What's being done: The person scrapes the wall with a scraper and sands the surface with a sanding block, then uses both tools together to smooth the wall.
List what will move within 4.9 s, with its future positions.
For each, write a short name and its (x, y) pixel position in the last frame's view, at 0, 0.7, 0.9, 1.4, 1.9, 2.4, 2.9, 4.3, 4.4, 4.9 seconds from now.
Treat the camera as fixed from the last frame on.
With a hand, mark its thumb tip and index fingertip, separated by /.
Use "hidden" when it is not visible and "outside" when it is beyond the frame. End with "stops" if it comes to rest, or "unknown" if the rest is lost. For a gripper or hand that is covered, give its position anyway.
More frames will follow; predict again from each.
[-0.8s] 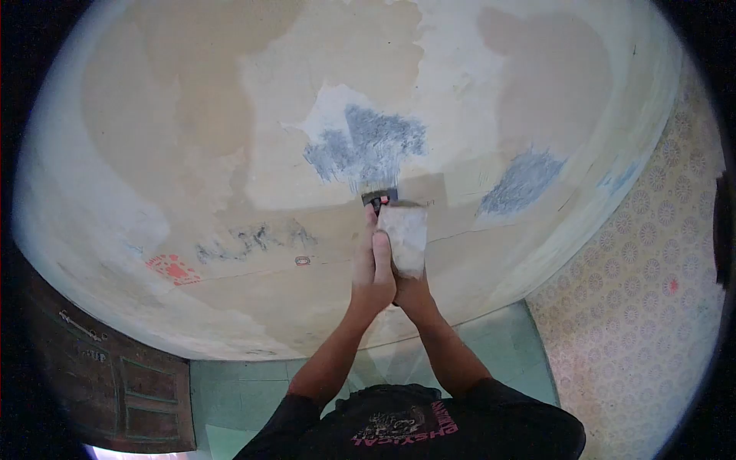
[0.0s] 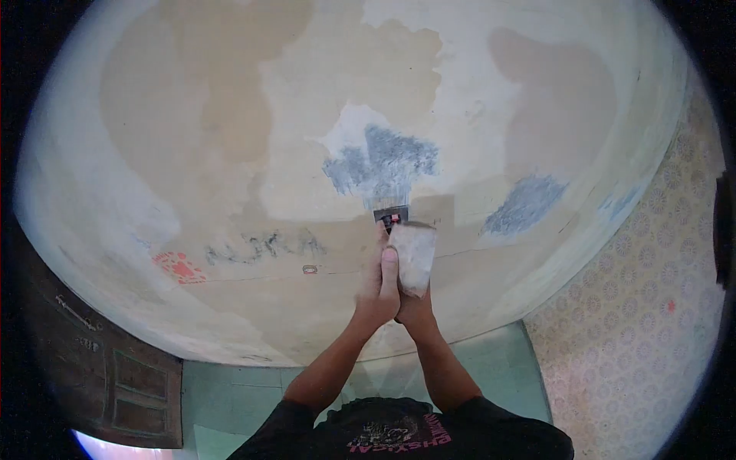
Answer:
dark scraper with black handle: (391, 219) (390, 211) (391, 219) (393, 212) (392, 208) (397, 217) (398, 200) (402, 214) (405, 205) (400, 218)
wide plaster-stained putty knife: (413, 256) (413, 249) (411, 261) (417, 252) (416, 245) (418, 258) (426, 237) (428, 244) (432, 238) (423, 250)
left hand: (382, 245)/(382, 220) (389, 245)/(381, 217) (387, 257)/(383, 231) (390, 245)/(395, 223) (394, 239)/(393, 220) (397, 240)/(396, 218) (402, 227)/(399, 211) (407, 234)/(405, 218) (409, 229)/(408, 215) (404, 234)/(401, 216)
right hand: (378, 273)/(390, 252) (375, 270)/(388, 245) (374, 274)/(390, 250) (379, 272)/(393, 248) (377, 269)/(393, 246) (381, 275)/(393, 249) (383, 263)/(397, 237) (398, 257)/(400, 242) stops

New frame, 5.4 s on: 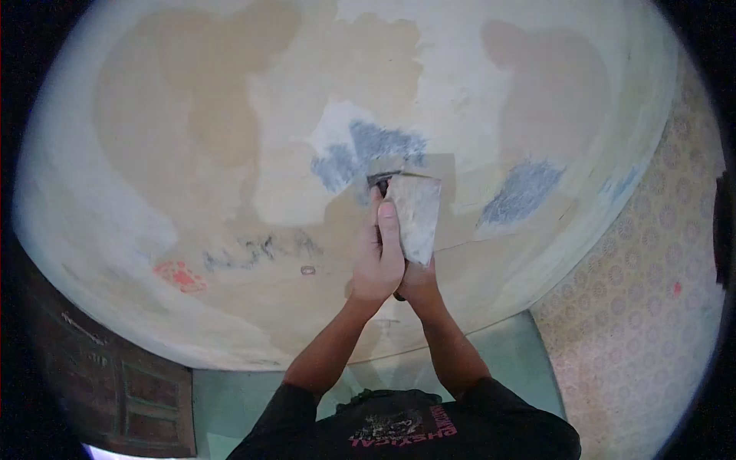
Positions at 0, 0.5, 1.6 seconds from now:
dark scraper with black handle: (382, 183) (379, 220) (413, 370)
wide plaster-stained putty knife: (414, 217) (400, 256) (415, 328)
left hand: (384, 208)/(387, 193) (370, 250)/(378, 233) (406, 319)/(409, 323)
right hand: (383, 247)/(386, 230) (368, 277)/(374, 254) (395, 348)/(404, 327)

